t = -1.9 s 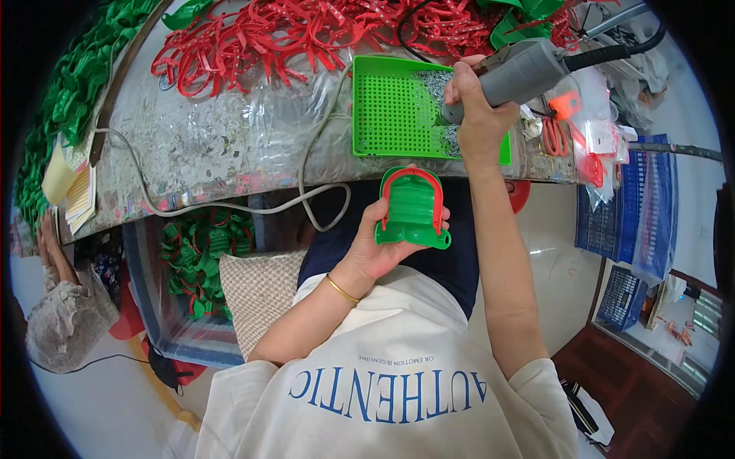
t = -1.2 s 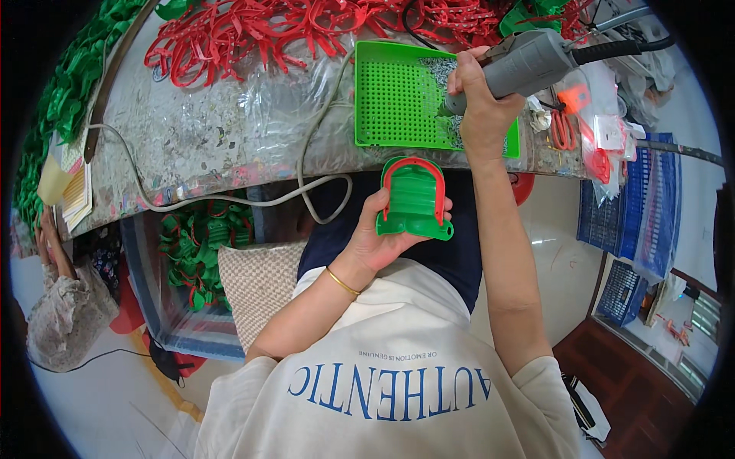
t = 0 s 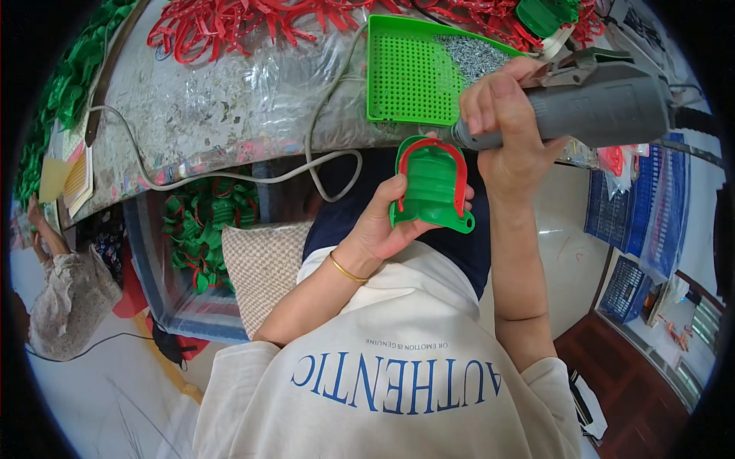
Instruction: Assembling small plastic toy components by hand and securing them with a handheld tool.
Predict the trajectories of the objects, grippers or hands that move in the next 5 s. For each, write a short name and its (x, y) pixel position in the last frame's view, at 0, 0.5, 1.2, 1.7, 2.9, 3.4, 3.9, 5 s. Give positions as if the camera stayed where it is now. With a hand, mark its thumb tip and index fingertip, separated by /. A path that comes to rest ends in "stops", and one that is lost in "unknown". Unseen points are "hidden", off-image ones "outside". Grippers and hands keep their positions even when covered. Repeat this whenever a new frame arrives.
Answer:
gray electric screwdriver: (568, 107) (595, 106) (554, 53) (530, 48) (587, 173) (590, 196) (612, 98) (549, 52)
left hand: (398, 168)/(450, 162) (412, 179)/(456, 160) (397, 164)/(451, 167) (392, 157)/(444, 161) (407, 160)/(451, 160) (408, 161)/(451, 158) (408, 171)/(455, 172) (386, 150)/(441, 156)
right hand: (492, 76)/(495, 71) (520, 86)/(521, 66) (501, 27)/(507, 19) (474, 27)/(477, 25) (532, 152)/(532, 131) (539, 165)/(544, 154) (568, 59)/(560, 37) (501, 20)/(510, 17)

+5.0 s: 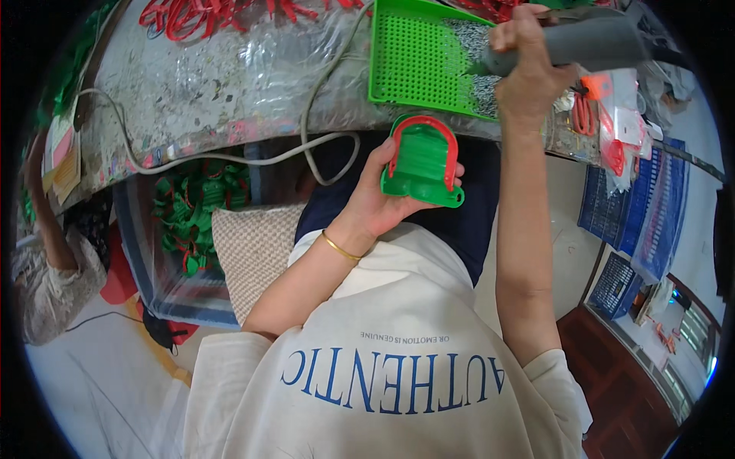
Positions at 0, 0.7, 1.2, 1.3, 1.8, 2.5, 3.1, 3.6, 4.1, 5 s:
gray electric screwdriver: (565, 46) (540, 209) (500, 235) (502, 234) hidden hidden hidden hidden hidden hidden
green plastic toy seat with red trim: (423, 161) (426, 171) (417, 169) (417, 167) (365, 178) hidden hidden hidden hidden hidden
green plastic toy seat: hidden hidden hidden hidden hidden hidden (129, 2) (245, 6) (352, 49) (281, 124)
left hand: (387, 133)/(444, 142) (395, 136)/(441, 136) (393, 138)/(434, 136) (394, 137)/(433, 136) (319, 151)/(392, 148) (222, 173)/(232, 162) (137, 17)/(129, 17) (253, 53)/(234, 40) (336, 146)/(251, 83) (332, 155)/(259, 73)
right hand: (520, 9)/(528, 6) (473, 115)/(472, 85) (453, 127)/(462, 133) (455, 127)/(462, 129) unknown

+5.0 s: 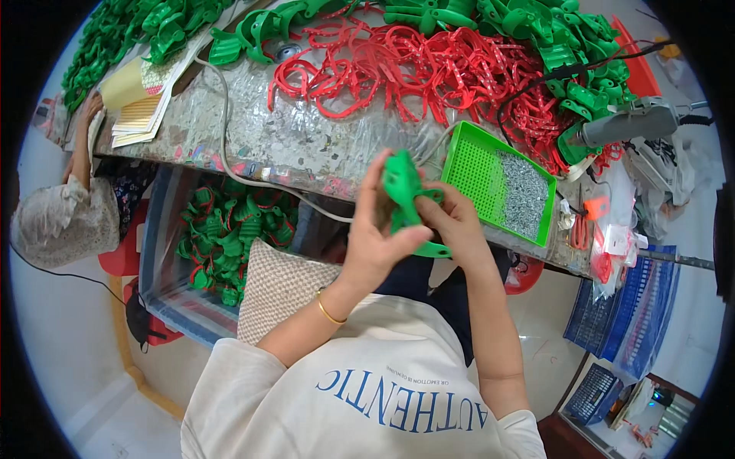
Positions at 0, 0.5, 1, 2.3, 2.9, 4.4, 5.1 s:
green plastic toy seat: (408, 201) (400, 209) (391, 201) (493, 235) (521, 237) (505, 243) (490, 256)
red U-shaped plastic trim: hidden (413, 94) (432, 112) (483, 210) (516, 214) (500, 220) (485, 235)
left hand: (426, 231)/(384, 154) (366, 191)/(408, 188) (367, 184)/(403, 179) (461, 215)/(491, 207) (497, 229)/(500, 192) (504, 255)/(493, 199) (467, 246)/(491, 246)
right hand: (420, 200)/(412, 191) (412, 120)/(418, 113) (455, 117)/(447, 110) (514, 221)/(514, 212) (524, 227)/(522, 222) (509, 232)/(510, 232) (622, 164)/(634, 160)

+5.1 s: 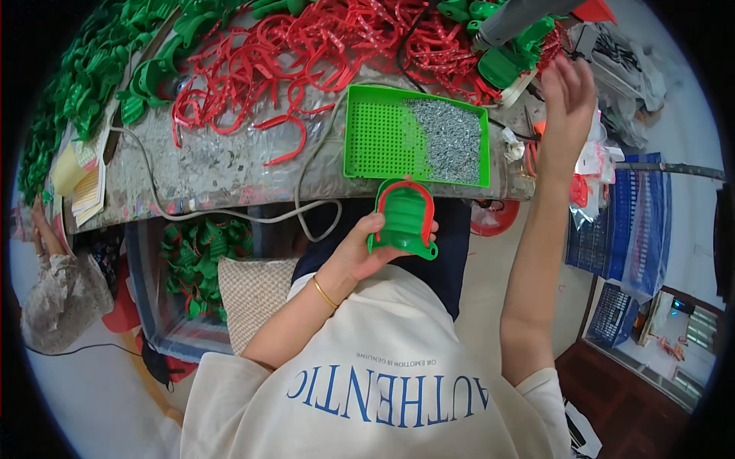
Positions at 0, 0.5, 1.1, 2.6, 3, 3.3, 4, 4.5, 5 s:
gray electric screwdriver: (523, 14) (564, 74) (529, 97) (500, 139) (491, 147) (496, 162) (510, 107) (475, 105) (482, 110)
right hand: (549, 70)/(568, 62) (584, 112)/(521, 37) (474, 78)/(473, 64) (442, 118)/(447, 110) (433, 130)/(440, 122) (441, 140)/(447, 139) (468, 93)/(472, 80) (428, 93)/(435, 89) (444, 85)/(449, 83)

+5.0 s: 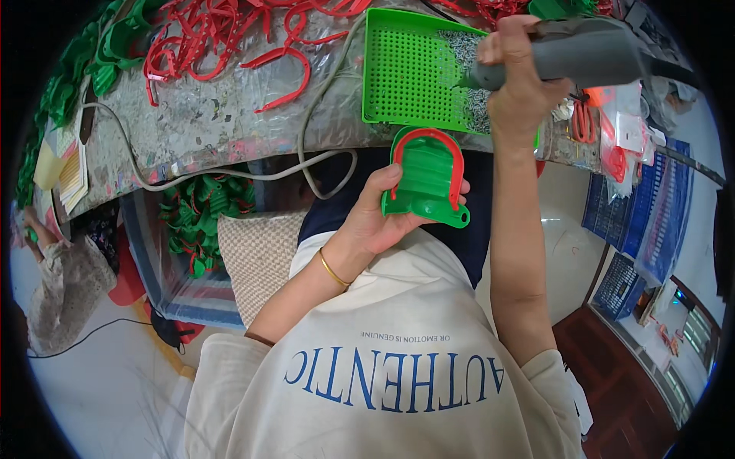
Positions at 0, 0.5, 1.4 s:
gray electric screwdriver: (559, 60) (602, 194) (590, 225)
right hand: (507, 16)/(511, 15) (542, 171)/(553, 141) (531, 190)/(540, 164)

